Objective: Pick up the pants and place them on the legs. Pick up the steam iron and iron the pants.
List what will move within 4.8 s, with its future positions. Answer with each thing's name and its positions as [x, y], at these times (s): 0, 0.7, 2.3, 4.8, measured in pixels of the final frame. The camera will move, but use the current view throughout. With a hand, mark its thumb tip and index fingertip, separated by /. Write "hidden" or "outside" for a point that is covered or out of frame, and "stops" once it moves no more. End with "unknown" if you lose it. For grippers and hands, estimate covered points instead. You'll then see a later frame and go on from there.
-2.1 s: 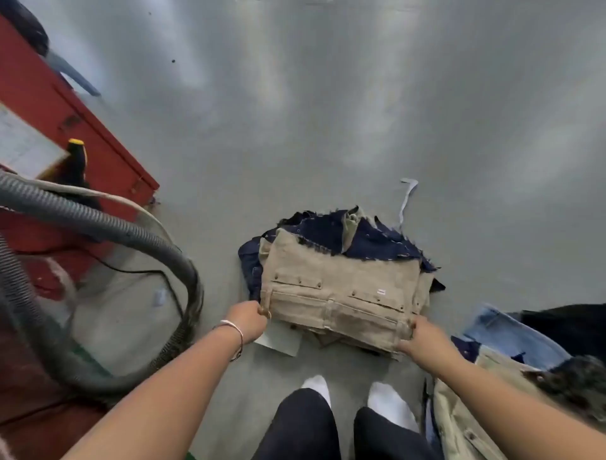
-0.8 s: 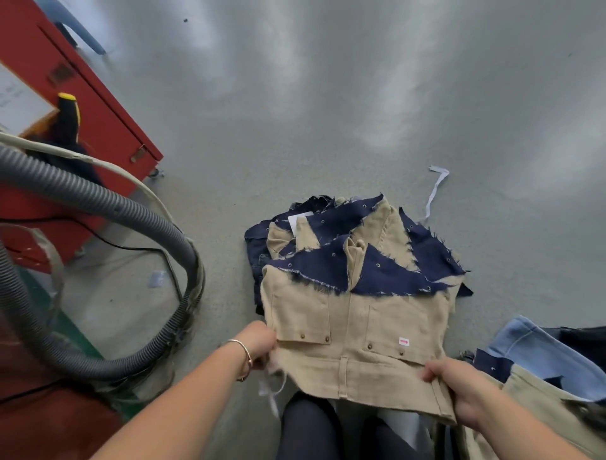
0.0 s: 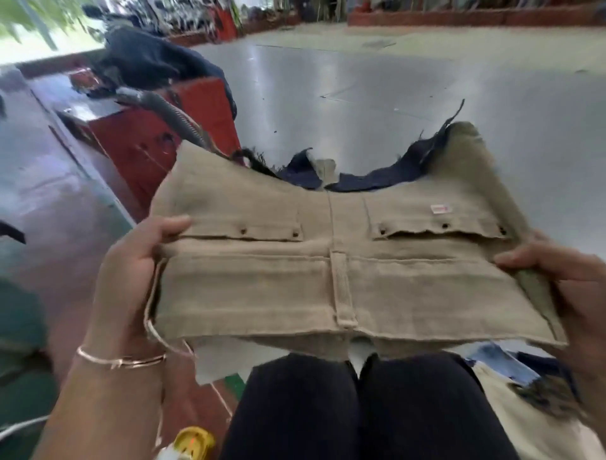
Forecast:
khaki shorts with navy frayed trim: [336, 242] [351, 457] hidden hidden
left hand: [197, 224]/[221, 228] [176, 454]/[184, 448] unknown
right hand: [504, 270]/[466, 226] outside unknown

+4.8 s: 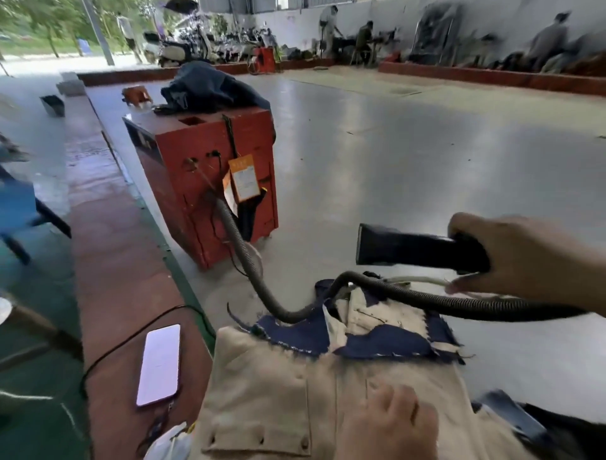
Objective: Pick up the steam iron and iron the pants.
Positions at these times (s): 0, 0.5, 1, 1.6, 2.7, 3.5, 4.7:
khaki shorts with navy frayed trim: hidden hidden hidden [373, 397] [366, 415] [367, 413] [363, 424]
black handheld iron head with hose: hidden hidden hidden [481, 336] [431, 359] [418, 249] [388, 266]

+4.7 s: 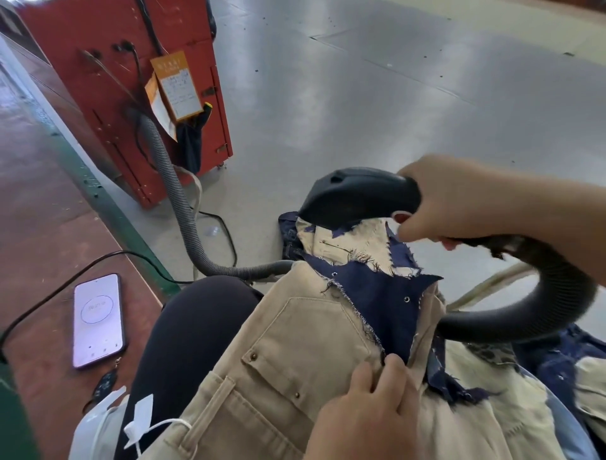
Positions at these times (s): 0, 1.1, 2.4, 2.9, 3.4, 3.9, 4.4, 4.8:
khaki shorts with navy frayed trim: [331, 370] [343, 379] [348, 390] [336, 380] [337, 378] [335, 383] [337, 382] [328, 384]
black handheld iron head with hose: [365, 194] [422, 241] [456, 301] [374, 202] [418, 287] [352, 214] [385, 260] [344, 196]
left hand: [408, 439]/[402, 389] [422, 412]/[411, 378] [424, 427]/[409, 386] [429, 428]/[411, 374] [426, 433]/[414, 375] [426, 441]/[413, 388] [427, 444]/[419, 388] [423, 439]/[418, 385]
right hand: [394, 227]/[397, 213] [459, 279]/[463, 264] [501, 349]/[497, 331] [405, 239]/[408, 224] [464, 317]/[458, 305] [381, 243]/[380, 229] [428, 288]/[419, 275] [382, 229]/[379, 213]

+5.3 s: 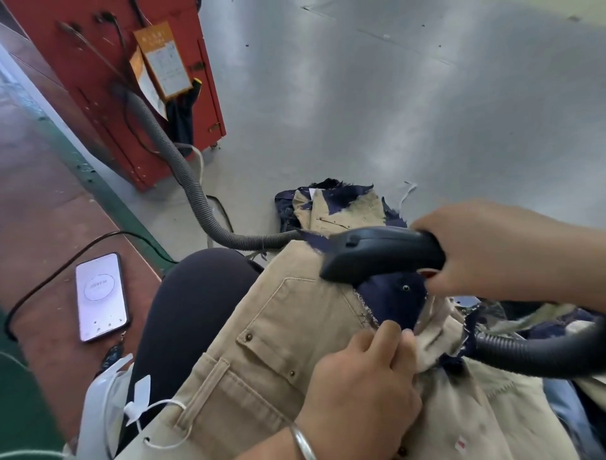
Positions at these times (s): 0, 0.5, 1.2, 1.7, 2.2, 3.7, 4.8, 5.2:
khaki shorts with navy frayed trim: [327, 341] [324, 342] [328, 338] [316, 330] [335, 336] [326, 333] stops
black handheld iron head with hose: [383, 251] [353, 167] [350, 232] [415, 167] [486, 253] [473, 193] [505, 275] [419, 244]
left hand: [406, 375]/[403, 341] [405, 377]/[409, 341] [407, 378]/[408, 343] [375, 363]/[384, 325] [386, 338]/[385, 314] [381, 364]/[388, 317] [388, 362]/[389, 320] [392, 374]/[392, 325]
right hand: [421, 278]/[424, 261] [385, 203]/[389, 188] [391, 256]/[391, 243] [450, 215]/[453, 196] [551, 306]/[496, 260] [498, 256]/[503, 239] [554, 344]/[517, 302] [446, 283]/[447, 274]

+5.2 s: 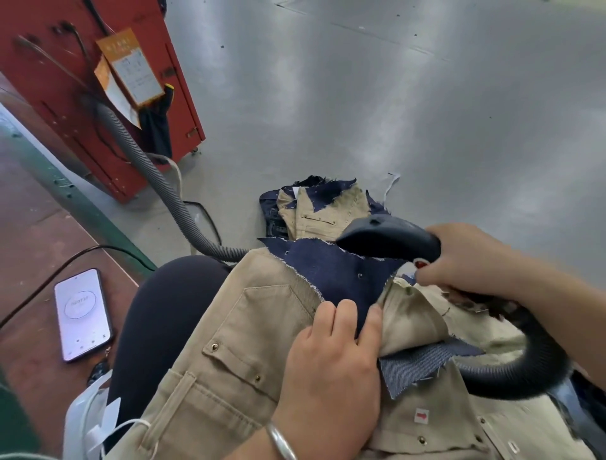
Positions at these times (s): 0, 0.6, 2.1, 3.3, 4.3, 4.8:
khaki shorts with navy frayed trim: [303, 332] [302, 334] [296, 334] [300, 339] [310, 352] [306, 350]
black handheld iron head with hose: [391, 237] [405, 266] [349, 163] [307, 220] [414, 243] [308, 246]
left hand: [367, 369]/[368, 320] [361, 361]/[366, 318] [361, 361]/[368, 311] [366, 370]/[364, 324] [379, 385]/[364, 344] [378, 386]/[355, 339]
right hand: [420, 274]/[419, 265] [440, 316]/[418, 288] [384, 200]/[386, 186] [344, 232]/[347, 222] [467, 308]/[434, 261] [336, 266]/[338, 245]

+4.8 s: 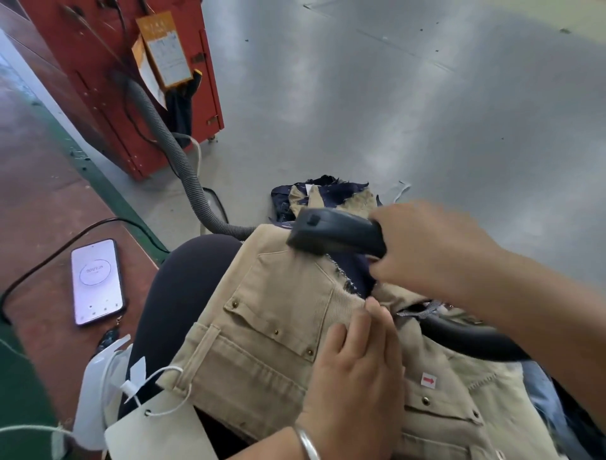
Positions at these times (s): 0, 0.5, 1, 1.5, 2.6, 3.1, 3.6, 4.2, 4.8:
khaki shorts with navy frayed trim: [322, 332] [319, 315] [325, 319] [326, 327] [321, 319] hidden hidden [334, 325] [333, 324]
black handheld iron head with hose: [338, 232] [428, 216] [364, 237] [402, 159] [437, 161] hidden hidden [446, 186] [423, 251]
left hand: [391, 370]/[370, 327] [372, 321]/[371, 301] [375, 339]/[368, 310] [369, 341]/[373, 328] [386, 275]/[375, 244] unknown
right hand: [363, 254]/[366, 234] [457, 271]/[458, 251] [399, 266]/[397, 251] [429, 211]/[430, 196] [454, 212]/[460, 199] unknown

